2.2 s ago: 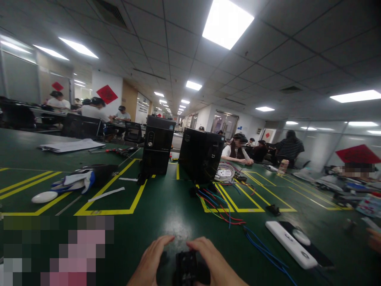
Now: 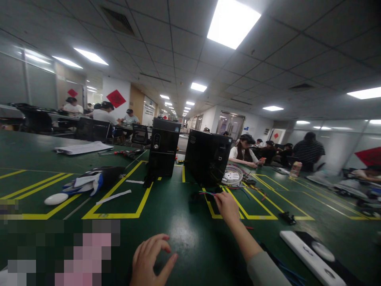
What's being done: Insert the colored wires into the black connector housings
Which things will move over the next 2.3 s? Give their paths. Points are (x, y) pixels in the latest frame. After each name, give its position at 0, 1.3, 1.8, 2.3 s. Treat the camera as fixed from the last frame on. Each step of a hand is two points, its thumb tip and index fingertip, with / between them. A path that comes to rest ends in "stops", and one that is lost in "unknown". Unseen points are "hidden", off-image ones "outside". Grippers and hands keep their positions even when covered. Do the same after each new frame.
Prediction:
black connector housing: hidden (265, 261) (266, 257) (268, 253)
black connector with red, green and blue wires: (196, 197) (179, 265) (175, 267) (177, 268)
left hand: (171, 254)/(168, 256) (179, 275)/(177, 244) (175, 278)/(181, 253) (175, 279)/(182, 255)

